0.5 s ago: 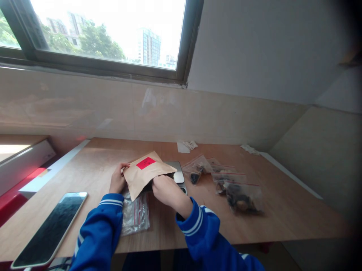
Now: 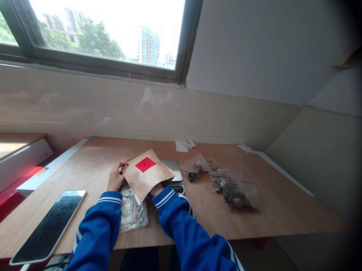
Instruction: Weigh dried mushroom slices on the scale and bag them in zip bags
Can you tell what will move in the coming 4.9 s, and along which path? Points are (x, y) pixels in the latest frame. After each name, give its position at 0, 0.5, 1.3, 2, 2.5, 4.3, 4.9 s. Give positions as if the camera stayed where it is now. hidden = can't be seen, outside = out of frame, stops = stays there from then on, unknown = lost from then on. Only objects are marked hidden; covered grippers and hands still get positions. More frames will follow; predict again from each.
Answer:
brown paper pouch with red label: (146, 173) (144, 171) (143, 154) (143, 154) (143, 154) (146, 172) (145, 157)
dried mushroom slice: hidden hidden (179, 160) (175, 166) (175, 167) (175, 167) hidden

